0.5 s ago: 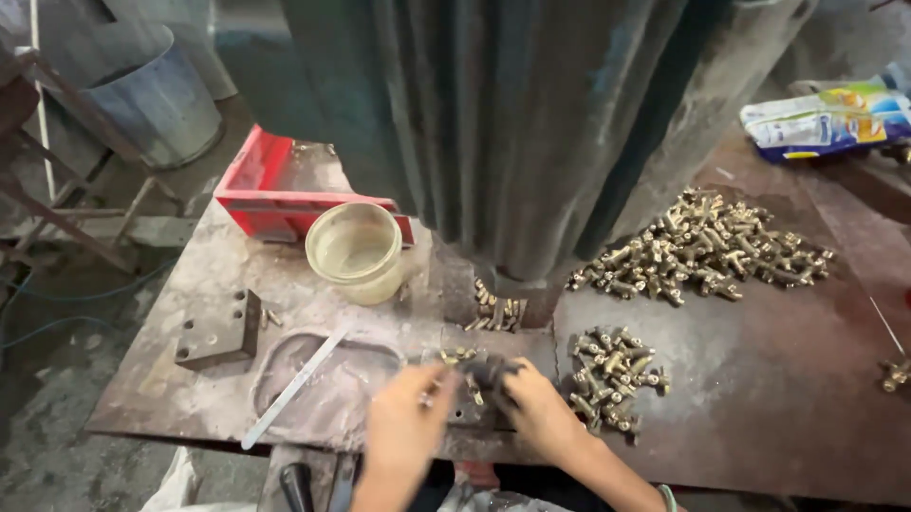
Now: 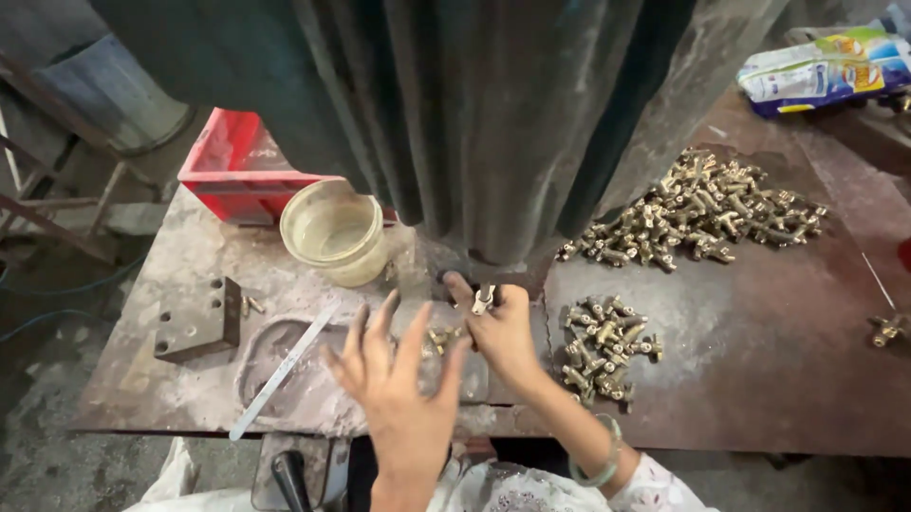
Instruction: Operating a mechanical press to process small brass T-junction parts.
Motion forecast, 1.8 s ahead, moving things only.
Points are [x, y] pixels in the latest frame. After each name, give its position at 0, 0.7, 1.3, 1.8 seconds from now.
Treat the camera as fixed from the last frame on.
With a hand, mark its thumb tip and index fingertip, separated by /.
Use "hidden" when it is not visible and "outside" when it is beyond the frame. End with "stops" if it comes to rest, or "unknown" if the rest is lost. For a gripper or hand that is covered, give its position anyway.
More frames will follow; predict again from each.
brass T-junction part: [484, 300] [475, 283] [483, 279] [483, 279]
handful of brass T-junction parts: hidden [567, 387] [541, 355] [529, 416]
left hand: [468, 351]/[437, 308] [557, 399]/[556, 377] [560, 353]/[540, 336] [529, 423]/[528, 409]
right hand: [448, 292]/[450, 305] [441, 301]/[466, 311] [441, 295]/[452, 306] [445, 278]/[447, 283]

